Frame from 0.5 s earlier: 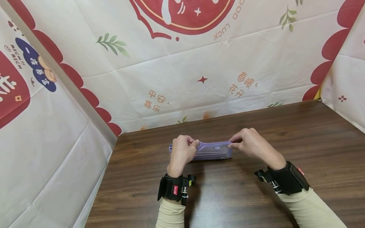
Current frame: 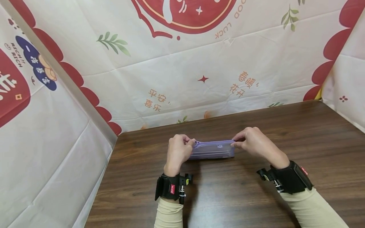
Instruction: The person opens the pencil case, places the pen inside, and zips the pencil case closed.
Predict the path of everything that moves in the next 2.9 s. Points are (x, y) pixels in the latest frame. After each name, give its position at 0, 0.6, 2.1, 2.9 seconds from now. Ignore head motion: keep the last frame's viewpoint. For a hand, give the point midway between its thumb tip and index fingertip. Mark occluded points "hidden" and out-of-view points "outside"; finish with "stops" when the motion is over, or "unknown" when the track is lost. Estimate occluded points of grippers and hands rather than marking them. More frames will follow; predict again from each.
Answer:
left hand: (200, 143) (196, 142) (182, 146) unknown
right hand: (238, 145) (240, 145) (248, 144) unknown

